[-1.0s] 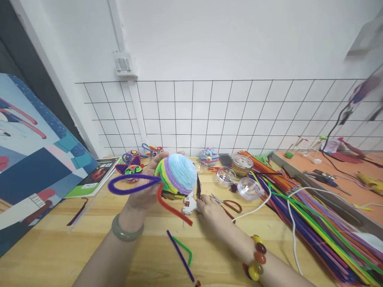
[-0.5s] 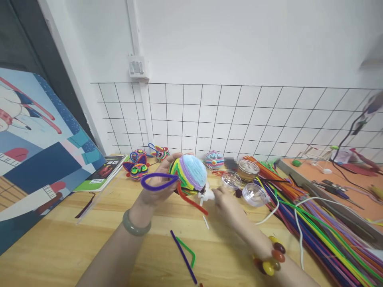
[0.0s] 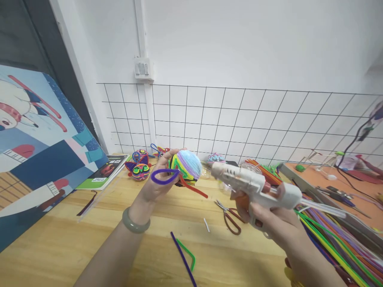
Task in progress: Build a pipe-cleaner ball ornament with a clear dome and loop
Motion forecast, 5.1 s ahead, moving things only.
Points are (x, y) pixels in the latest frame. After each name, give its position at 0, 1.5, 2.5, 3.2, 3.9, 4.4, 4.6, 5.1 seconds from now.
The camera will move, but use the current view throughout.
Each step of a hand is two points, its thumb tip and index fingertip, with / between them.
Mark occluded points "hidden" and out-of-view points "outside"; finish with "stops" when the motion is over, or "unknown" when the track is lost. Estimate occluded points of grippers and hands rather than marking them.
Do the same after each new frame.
multicolored pipe-cleaner ball with purple loop: (186, 167) (186, 165) (186, 164) (186, 166) (177, 160) (196, 173) (208, 184) (211, 196)
white hot glue gun: (251, 187) (234, 209) (234, 209) (248, 198) (209, 213) (209, 224) stops
left hand: (181, 175)/(178, 151) (183, 175)/(179, 150) (183, 175)/(179, 150) (183, 175)/(179, 152) (176, 164)/(170, 146) (197, 184)/(193, 158) (212, 194)/(207, 169) (215, 198)/(215, 178)
right hand: (248, 200)/(238, 202) (231, 217)/(230, 226) (231, 220)/(227, 223) (241, 217)/(237, 221) (221, 222)/(216, 221) (221, 204)/(220, 204) (220, 205)/(221, 202) (226, 204)/(218, 201)

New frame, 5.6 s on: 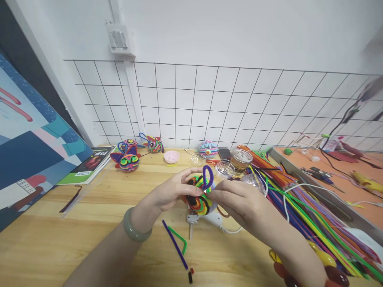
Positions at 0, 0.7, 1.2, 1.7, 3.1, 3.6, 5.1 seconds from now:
multicolored pipe-cleaner ball with purple loop: (201, 194) (202, 200) (202, 199) (202, 198) (205, 194) (204, 196) (207, 203)
left hand: (204, 194)/(209, 173) (206, 193)/(209, 184) (207, 191)/(211, 185) (205, 187)/(211, 181) (213, 192)/(214, 176) (212, 195)/(213, 180) (210, 202)/(218, 188)
right hand: (220, 198)/(207, 199) (218, 201)/(208, 202) (217, 200)/(210, 201) (218, 199)/(212, 199) (216, 196)/(213, 199) (217, 198)/(215, 200) (217, 196)/(212, 197)

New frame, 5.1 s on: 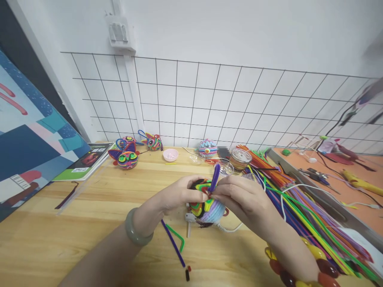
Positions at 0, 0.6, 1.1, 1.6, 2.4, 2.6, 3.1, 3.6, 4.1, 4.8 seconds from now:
multicolored pipe-cleaner ball with purple loop: (206, 202) (209, 204) (210, 203) (210, 206) (211, 203) (211, 203) (208, 201) (212, 200) (211, 199) (208, 178)
left hand: (210, 201)/(218, 187) (212, 207)/(222, 190) (214, 210)/(224, 188) (211, 220)/(223, 188) (212, 209)/(217, 182) (213, 211)/(217, 180) (213, 204)/(212, 172) (212, 200)/(213, 168) (213, 195)/(213, 170) (215, 188)/(208, 162)
right hand: (217, 195)/(212, 196) (219, 195)/(221, 203) (215, 199)/(221, 202) (215, 208)/(220, 205) (215, 199)/(218, 200) (215, 199)/(221, 201) (214, 192)/(214, 188) (215, 191)/(210, 184) (214, 190)/(209, 182) (215, 174)/(213, 164)

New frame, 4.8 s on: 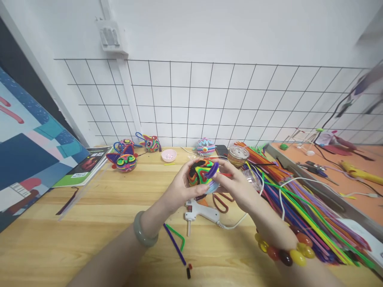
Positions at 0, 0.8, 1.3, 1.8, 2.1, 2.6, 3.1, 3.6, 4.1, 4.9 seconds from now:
multicolored pipe-cleaner ball with purple loop: (204, 176) (213, 167) (205, 171) (200, 173) (199, 174) (200, 173) (197, 171) (198, 169) (200, 171) (201, 173)
left hand: (210, 186)/(203, 161) (117, 145)/(117, 150) (202, 176)/(192, 154) (202, 177)/(197, 156) (201, 176)/(197, 157) (202, 177)/(198, 158) (198, 175)/(193, 155) (198, 176)/(193, 154) (199, 180)/(193, 155) (202, 185)/(197, 158)
right hand: (210, 172)/(209, 162) (222, 161)/(217, 155) (214, 166)/(211, 159) (205, 171)/(208, 159) (205, 172)/(206, 160) (204, 172)/(206, 161) (208, 172)/(207, 158) (209, 187)/(204, 186) (202, 205)/(192, 205) (208, 184)/(202, 182)

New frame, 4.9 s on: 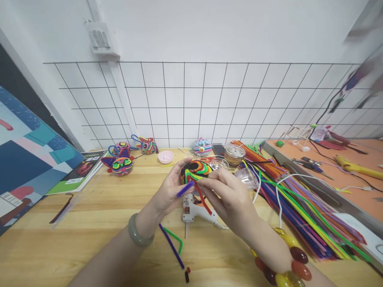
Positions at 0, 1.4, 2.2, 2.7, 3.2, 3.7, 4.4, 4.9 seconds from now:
multicolored pipe-cleaner ball with purple loop: (196, 175) (195, 173) (163, 154) (166, 155) stops
white hot glue gun: (193, 210) (193, 210) (210, 175) (215, 165) (227, 175) (219, 181) (218, 183) (217, 183)
left hand: (197, 187)/(192, 159) (195, 182)/(186, 155) (153, 160)/(156, 141) (154, 163)/(157, 140) (161, 162)/(160, 142) (162, 163)/(162, 141) (165, 162)/(158, 139) (165, 162)/(157, 139)
right hand: (203, 186)/(197, 184) (196, 199)/(192, 197) unknown

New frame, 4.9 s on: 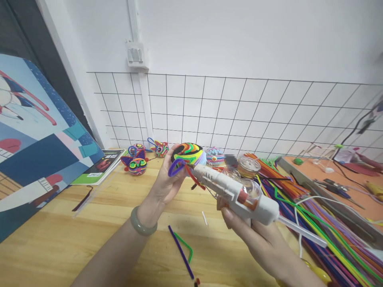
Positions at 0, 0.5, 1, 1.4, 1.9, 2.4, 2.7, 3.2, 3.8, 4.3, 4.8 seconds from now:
multicolored pipe-cleaner ball with purple loop: (189, 159) (188, 158) (188, 159) (191, 160) (216, 177) (220, 182) (220, 182) (219, 184) (218, 185) (217, 185) (215, 186)
white hot glue gun: (235, 193) (243, 191) (245, 169) (230, 187) (210, 212) stops
left hand: (187, 166)/(178, 144) (184, 165)/(178, 144) (185, 164)/(181, 145) (187, 166)/(180, 144) (218, 188)/(206, 163) (225, 195)/(211, 167) (224, 196)/(211, 168) (223, 193)/(212, 169) (217, 187)/(216, 170) (219, 189)/(215, 171) (222, 192)/(214, 172)
right hand: (224, 213)/(220, 209) (232, 208)/(229, 217) (235, 177)/(231, 174) unknown

